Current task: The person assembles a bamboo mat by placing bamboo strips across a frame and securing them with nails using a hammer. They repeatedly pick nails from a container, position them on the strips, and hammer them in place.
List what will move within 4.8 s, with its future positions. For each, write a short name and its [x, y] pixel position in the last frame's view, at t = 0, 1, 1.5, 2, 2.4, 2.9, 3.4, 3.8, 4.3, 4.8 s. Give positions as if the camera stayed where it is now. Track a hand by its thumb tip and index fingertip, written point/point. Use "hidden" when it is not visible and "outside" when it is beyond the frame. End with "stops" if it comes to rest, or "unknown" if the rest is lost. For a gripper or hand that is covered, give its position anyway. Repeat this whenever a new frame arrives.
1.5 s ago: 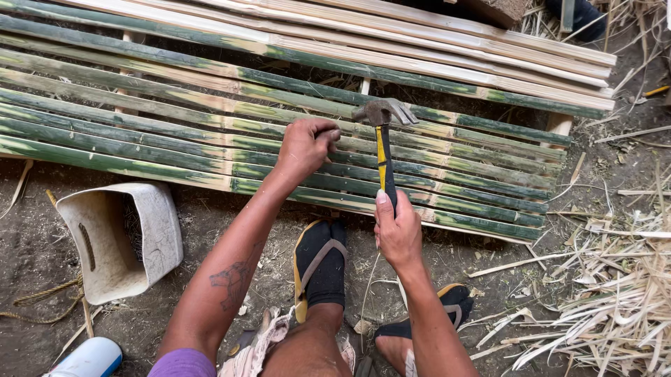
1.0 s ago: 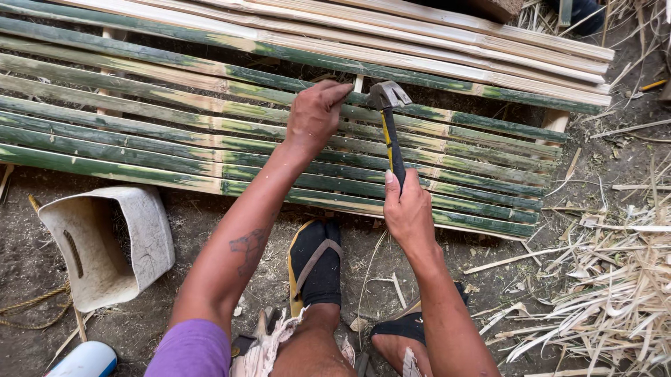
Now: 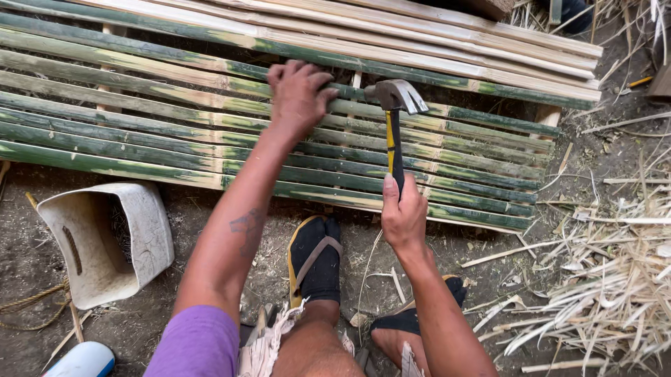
claw hammer with yellow and black handle: [393, 131] [381, 120] [266, 164] [250, 172] [259, 152] [438, 182] [464, 188] stops
green bamboo strip with pale underside: [327, 48] [327, 48] [327, 48] [327, 48] [327, 48] [327, 48] [399, 57] [419, 54] [430, 51] [430, 51]
green bamboo strip with tan end: [329, 39] [329, 39] [329, 39] [329, 39] [329, 39] [329, 39] [329, 39] [329, 39] [403, 50] [400, 62]
left hand: [339, 90]/[333, 79] [337, 80]/[333, 76] [128, 192]/[123, 179] [139, 210]/[139, 205] [213, 182]/[212, 175] [372, 111]/[374, 104] [357, 60]/[357, 53] [353, 53]/[354, 48] [353, 50]/[354, 43] [348, 48]/[347, 45]
right hand: [390, 177]/[386, 187] [381, 159]/[386, 167] [298, 184]/[303, 162] [188, 247]/[184, 235] [311, 174]/[296, 150] [453, 163]/[458, 162] [485, 80]/[480, 75] [483, 80]/[490, 67] [494, 67]/[490, 68] [475, 81]/[487, 59]

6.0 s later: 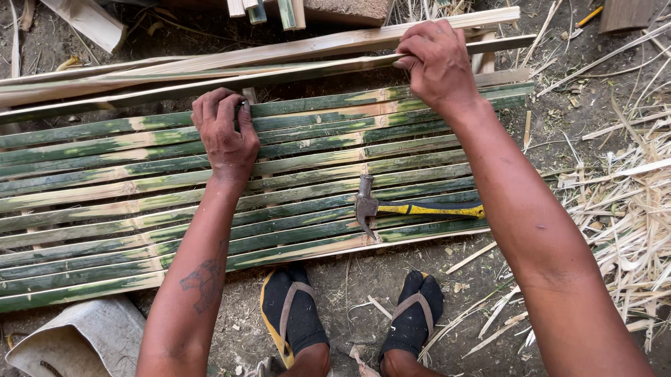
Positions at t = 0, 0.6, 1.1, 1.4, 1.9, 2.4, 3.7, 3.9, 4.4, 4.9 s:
claw hammer with yellow and black handle: [409, 208] [409, 208] [409, 208] [409, 208] [409, 208] [409, 208] [518, 94] [516, 91] [524, 94] [545, 147]
green bamboo strip with pale underside: [288, 75] [270, 66] stops
green bamboo strip with pale underside: [283, 53] [279, 55] [276, 55] [279, 109] [266, 92] [277, 129] [287, 127] [338, 117] [273, 128] [273, 128]
left hand: [245, 105]/[241, 101] [247, 110]/[243, 102] [195, 169]/[193, 162] [198, 169]/[196, 163] [188, 146]/[187, 141] [245, 121]/[241, 116] [257, 113]/[261, 106] [335, 116]/[355, 110] [466, 90]/[468, 80] [469, 94]/[468, 88]
right hand: [401, 54]/[405, 57] [426, 34]/[421, 49] [410, 47]/[409, 42] [387, 120]/[408, 91] [391, 101]/[421, 89] [386, 143]/[411, 102] [482, 91]/[488, 94] [477, 92]/[483, 94] [487, 92]/[503, 85] [511, 191]/[498, 196]

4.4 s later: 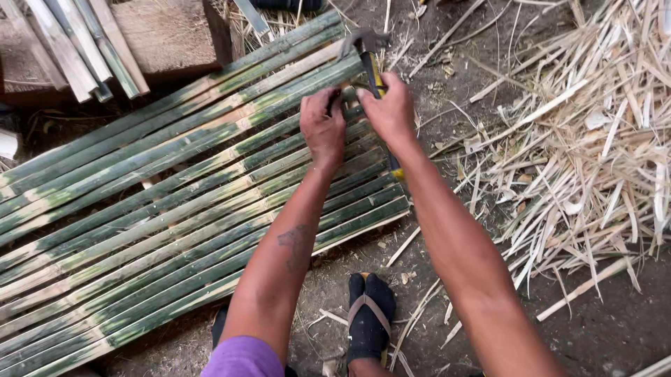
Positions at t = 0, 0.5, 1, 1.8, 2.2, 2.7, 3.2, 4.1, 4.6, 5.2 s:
claw hammer with yellow and black handle: [375, 84] [395, 127] [393, 127] [420, 125] [402, 103] [385, 119] [154, 340] outside [158, 311] [230, 199]
left hand: [340, 93]/[337, 84] [349, 95]/[346, 90] [339, 105]/[337, 91] [336, 111]/[332, 97] [336, 107]/[334, 95] [291, 125]/[293, 108] [42, 333]/[47, 323] [122, 363]/[120, 359] [101, 333]/[102, 330] [175, 177]/[168, 174]
right hand: [359, 89]/[375, 78] [403, 173]/[402, 180] [402, 170]/[400, 178] [427, 198]/[420, 191] [412, 151]/[410, 159] [397, 153]/[399, 157] [203, 332]/[227, 303] outside/[184, 368] [198, 319]/[219, 321] [257, 226]/[272, 233]

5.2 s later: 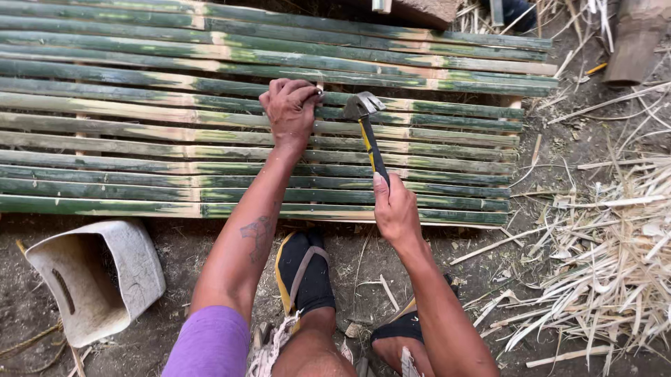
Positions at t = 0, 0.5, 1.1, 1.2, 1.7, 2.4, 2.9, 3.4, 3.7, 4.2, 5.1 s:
claw hammer with yellow and black handle: [370, 139] [357, 134] [370, 131] [348, 118] [367, 124] [175, 264] [344, 196] [412, 182] stops
green bamboo strip: [320, 76] [320, 76] [320, 76] [320, 76] [320, 76] [320, 76] [320, 76] [320, 76] [320, 76] [367, 82] [357, 88]
left hand: [322, 95]/[319, 89] [321, 99]/[319, 92] [302, 89]/[301, 81] [304, 90]/[303, 81] [300, 94]/[297, 77] [139, 235]/[139, 232] [240, 179]/[236, 176] [358, 106]/[361, 98] [334, 77]/[335, 72] [347, 70]/[348, 63] [329, 80]/[329, 77]
right hand: [379, 175]/[377, 188] [363, 167]/[366, 176] [362, 165]/[358, 169] [349, 157]/[354, 170] [363, 165]/[365, 172] [205, 288]/[222, 277] [369, 217]/[391, 200] [433, 153]/[437, 143] [515, 91]/[542, 73] [544, 92]/[557, 88] [514, 99]/[516, 97]

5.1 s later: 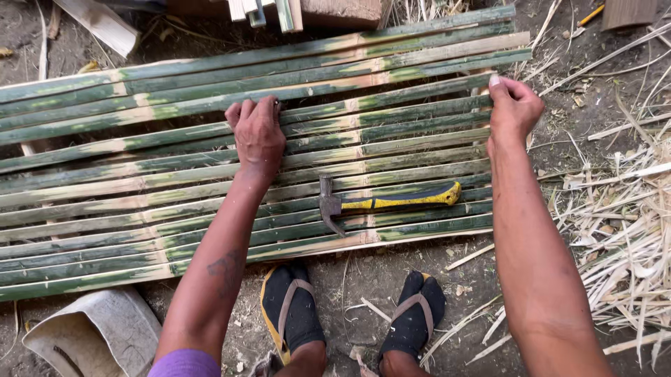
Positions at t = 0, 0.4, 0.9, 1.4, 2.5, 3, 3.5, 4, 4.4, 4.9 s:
claw hammer with yellow and black handle: [380, 202] [380, 202] [380, 202] [457, 176] [537, 118] [521, 141] [576, 126] [523, 112] [446, 155] [194, 320]
left hand: [275, 107]/[275, 103] [278, 103]/[278, 100] [340, 59]/[338, 55] [447, 60]/[454, 53] [479, 73]/[477, 67] [461, 84]/[463, 72] [463, 81]/[465, 69] [467, 78]/[469, 66] [368, 129]/[370, 125] [80, 295]/[82, 283]
right hand: [492, 75]/[495, 73] [490, 75]/[490, 77] [395, 183]/[406, 165] [459, 205]/[455, 213] [508, 159]/[504, 167] [511, 154]/[489, 167] [532, 168]/[512, 171] [503, 151]/[499, 156] [443, 188]/[442, 192] [262, 299]/[278, 286]

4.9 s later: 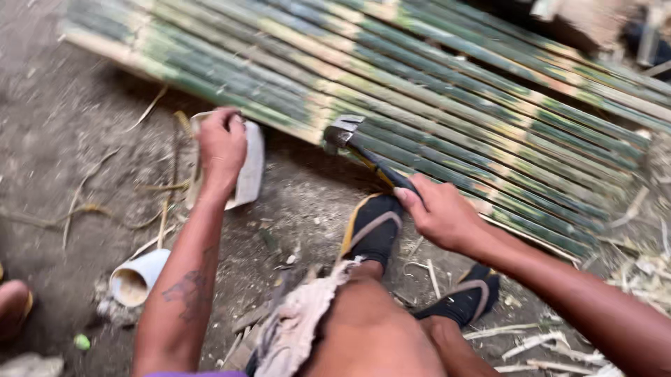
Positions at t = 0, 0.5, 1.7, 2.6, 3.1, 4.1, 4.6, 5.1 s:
claw hammer with yellow and black handle: [375, 164] [277, 170] [482, 102] [476, 92] [477, 121] [337, 129] [409, 147] [473, 185]
left hand: [237, 115]/[240, 108] [242, 158]/[244, 157] [453, 75]/[455, 70] [432, 68]/[438, 57] [407, 81]/[415, 62] [253, 161]/[249, 161] [327, 119]/[328, 111] [426, 63]/[432, 60]
right hand: [399, 193]/[407, 194] [300, 195]/[310, 198] [472, 133]/[471, 142] [469, 129]/[466, 141] [466, 158]/[460, 166] [290, 175]/[288, 165] [435, 170]/[435, 155] [521, 125]/[545, 108]

